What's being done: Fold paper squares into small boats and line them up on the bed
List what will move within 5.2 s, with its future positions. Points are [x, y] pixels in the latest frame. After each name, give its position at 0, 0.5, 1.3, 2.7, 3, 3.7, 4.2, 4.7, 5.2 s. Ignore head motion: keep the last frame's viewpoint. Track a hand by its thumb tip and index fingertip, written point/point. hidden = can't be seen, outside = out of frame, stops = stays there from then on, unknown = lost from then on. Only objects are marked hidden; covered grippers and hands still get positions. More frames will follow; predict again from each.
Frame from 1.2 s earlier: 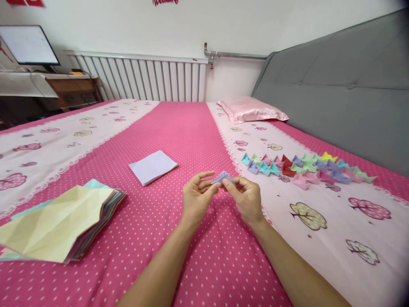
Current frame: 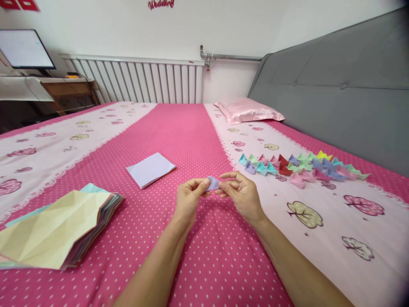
lavender folded paper boat: [213, 183] [211, 183] [215, 184] [216, 184] [217, 185] [222, 190] [214, 188] [219, 185] [220, 190]
left hand: [209, 181]/[211, 183] [207, 179]/[208, 182] [219, 186]/[218, 177] [216, 194]/[220, 174] [218, 194]/[220, 175] [222, 200]/[219, 173] [216, 185]/[222, 185] [228, 193]/[225, 191] [229, 196]/[224, 198]
right hand: [221, 183]/[221, 177] [229, 175]/[221, 175] [219, 183]/[217, 181] [219, 190]/[216, 188] [218, 186]/[216, 188] [219, 193]/[217, 186] [221, 194]/[210, 183] [219, 186]/[220, 172] [223, 183]/[224, 190]

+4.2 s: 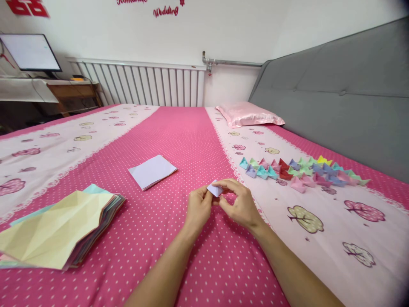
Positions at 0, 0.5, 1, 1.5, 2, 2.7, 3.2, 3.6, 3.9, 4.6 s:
lavender folded paper boat: [215, 190] [220, 188] [222, 193] [218, 188] [215, 190] [215, 196] stops
left hand: [218, 188]/[223, 188] [229, 196]/[226, 194] [231, 199]/[225, 201] [225, 194]/[225, 196] [216, 190]/[217, 188] [214, 200]/[219, 198] stops
right hand: [223, 197]/[212, 185] [221, 189]/[222, 175] [224, 186]/[225, 192] [223, 184]/[219, 184] [218, 190]/[215, 188] [218, 194]/[216, 200] [218, 196]/[215, 201] [218, 197]/[216, 203] [219, 197]/[216, 205] [218, 197]/[216, 200]

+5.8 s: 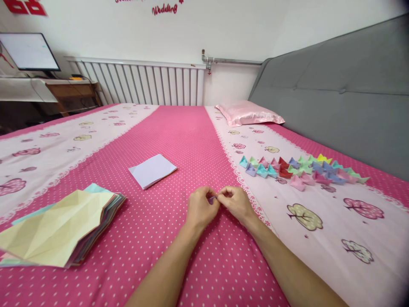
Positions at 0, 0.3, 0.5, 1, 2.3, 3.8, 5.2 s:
left hand: [213, 200]/[215, 199] [211, 198]/[214, 197] [210, 196]/[214, 195] [205, 199]/[213, 197] [209, 202]/[211, 203] [207, 198]/[207, 202] [205, 198]/[205, 202]
right hand: [220, 196]/[218, 199] [220, 195]/[219, 199] [223, 193]/[221, 195] [223, 198]/[217, 201] [225, 206]/[214, 205] [218, 203]/[218, 206] [219, 202]/[220, 206]

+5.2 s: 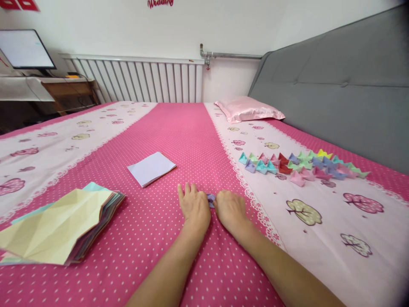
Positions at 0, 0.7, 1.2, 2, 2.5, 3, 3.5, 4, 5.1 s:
lavender folded paper boat: [211, 200] [213, 196] [213, 194] [278, 173] [286, 172] [286, 175] stops
left hand: [204, 195]/[204, 199] [202, 188]/[208, 185] [201, 185]/[200, 180] [207, 183]/[200, 180] [205, 183]/[199, 180] [199, 182]/[196, 180] [158, 175]/[152, 166] [153, 179]/[150, 174] [150, 177]/[147, 174]
right hand: [218, 199]/[219, 203] [213, 202]/[215, 198] [221, 201]/[217, 200] [288, 180]/[282, 176] [298, 176]/[291, 172] [275, 172]/[278, 167] [231, 191]/[230, 189] stops

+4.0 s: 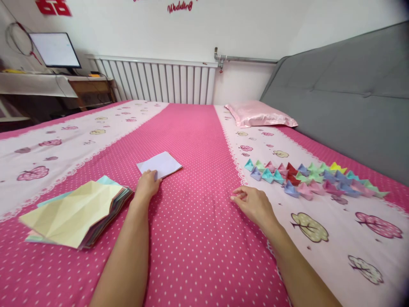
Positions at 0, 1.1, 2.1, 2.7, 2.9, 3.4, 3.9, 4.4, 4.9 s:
lavender paper square: [160, 165] [159, 163] [185, 156] [223, 199] [223, 201] stops
left hand: [160, 178]/[157, 172] [157, 175]/[155, 172] [173, 165]/[176, 158] [213, 208]/[217, 214] [223, 218]/[222, 213] [221, 206]/[222, 189] [215, 199]/[214, 186] [200, 188]/[193, 178] [204, 195]/[199, 173]
right hand: [234, 197]/[234, 195] [234, 198]/[233, 196] [238, 195]/[237, 193] [249, 186]/[244, 184] [238, 185]/[234, 179] [212, 200]/[214, 184] [215, 198]/[221, 184] [232, 186]/[238, 176] [238, 206]/[236, 189]

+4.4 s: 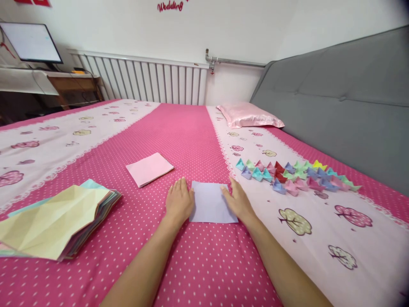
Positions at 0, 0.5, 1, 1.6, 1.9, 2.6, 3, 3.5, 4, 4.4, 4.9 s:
lavender paper square: [212, 201] [212, 201] [213, 195] [211, 195] [216, 199] [212, 202] [210, 202] [209, 202] [211, 202] [212, 201] [213, 192]
left hand: [192, 189]/[185, 180] [196, 197]/[190, 175] [205, 225]/[216, 220] [202, 190]/[202, 191] [202, 198]/[198, 193] [207, 191]/[205, 177] [208, 201]/[205, 188] [204, 199]/[197, 185] [187, 202]/[197, 193] [197, 204]/[202, 189] [201, 193]/[202, 185]
right hand: [223, 186]/[229, 176] [229, 206]/[228, 189] [235, 188]/[229, 174] [232, 180]/[236, 166] [226, 194]/[232, 176] [215, 191]/[218, 173] [202, 206]/[205, 187] [206, 204]/[213, 187] [239, 201]/[231, 183] [234, 204]/[224, 192] [229, 193]/[225, 185]

